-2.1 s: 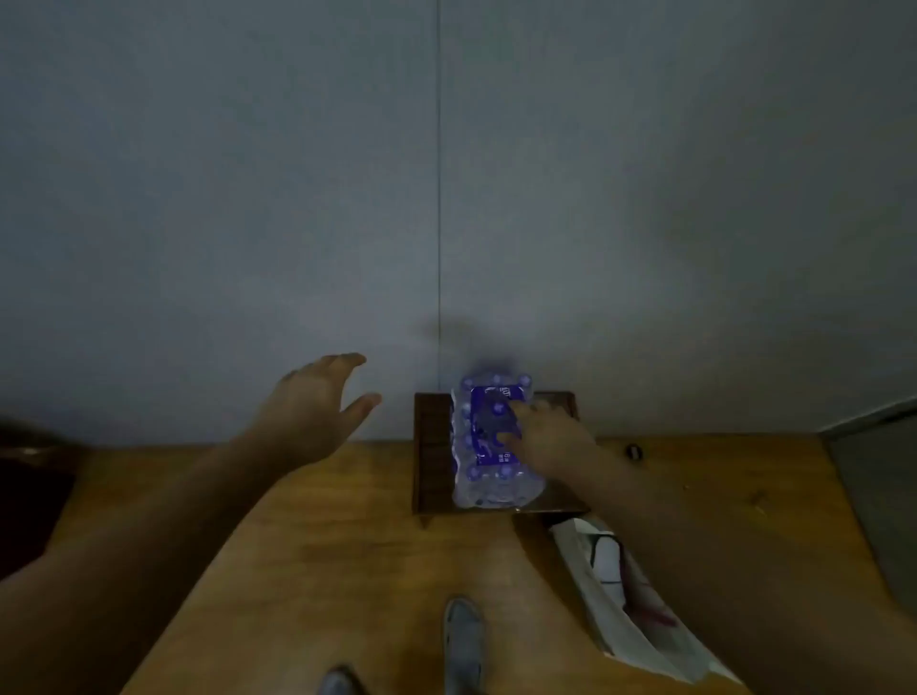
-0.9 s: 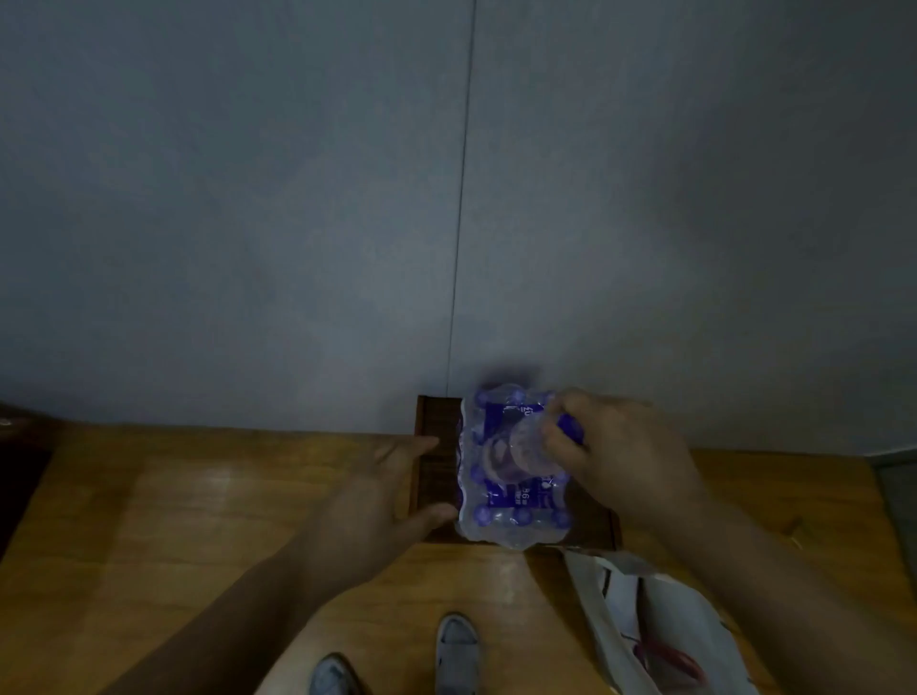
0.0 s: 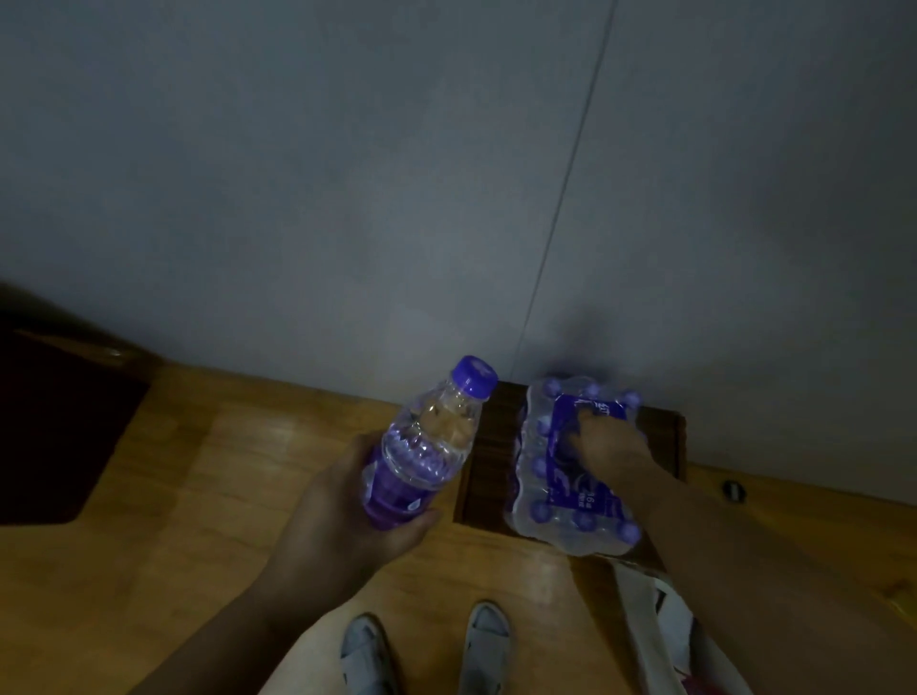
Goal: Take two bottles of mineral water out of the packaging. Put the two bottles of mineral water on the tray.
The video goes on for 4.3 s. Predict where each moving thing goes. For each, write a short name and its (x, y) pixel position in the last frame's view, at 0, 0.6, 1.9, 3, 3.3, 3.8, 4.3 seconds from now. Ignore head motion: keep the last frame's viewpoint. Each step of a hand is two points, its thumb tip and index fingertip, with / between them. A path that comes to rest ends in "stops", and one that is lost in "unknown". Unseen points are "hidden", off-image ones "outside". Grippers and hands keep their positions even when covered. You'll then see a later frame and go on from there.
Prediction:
water bottle with purple cap and label: (418, 456) (329, 462) hidden hidden hidden outside outside
water bottle with purple cap and label: hidden (607, 407) hidden hidden hidden outside outside
left hand: (442, 532)/(416, 439) (366, 574)/(327, 453) unknown
right hand: (570, 426)/(581, 427) (669, 315)/(665, 332) unknown

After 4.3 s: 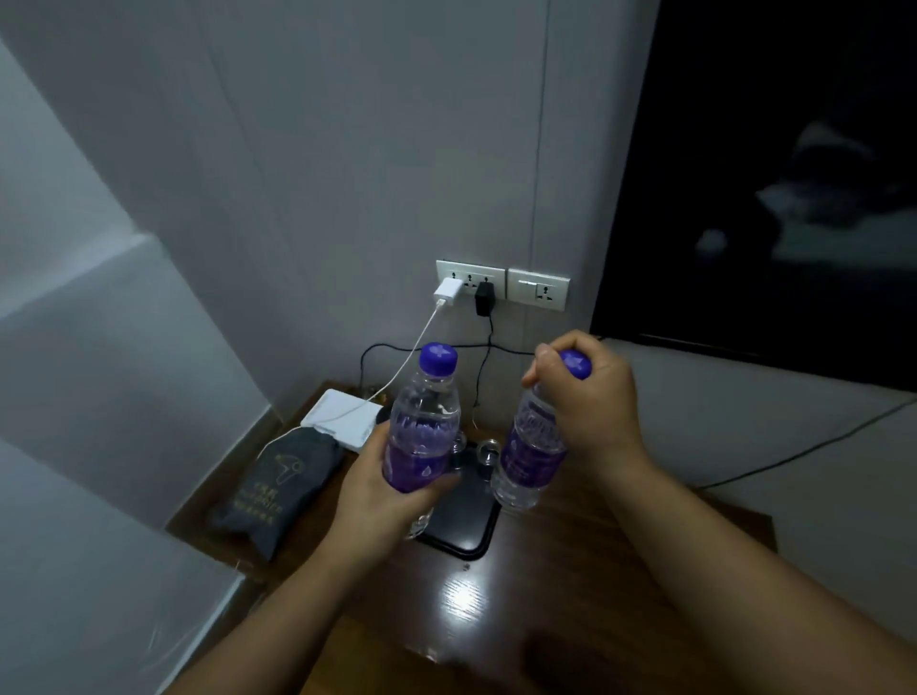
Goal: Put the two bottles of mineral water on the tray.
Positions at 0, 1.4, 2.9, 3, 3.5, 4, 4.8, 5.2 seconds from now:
water bottle with purple cap and label: (421, 440) (447, 466) (451, 464) (451, 464) stops
water bottle with purple cap and label: (536, 438) (468, 487) (477, 473) (481, 469) (482, 470) (488, 463) stops
left hand: (460, 485)/(427, 422) (460, 489)/(448, 459) (458, 494)/(456, 469) (458, 493)/(457, 468) (459, 494)/(454, 473) (460, 492)/(452, 468) stops
right hand: (541, 350)/(540, 373) (471, 446)/(474, 454) (467, 496)/(474, 478) (468, 495)/(484, 473) (467, 495)/(481, 472) (470, 495)/(496, 469) stops

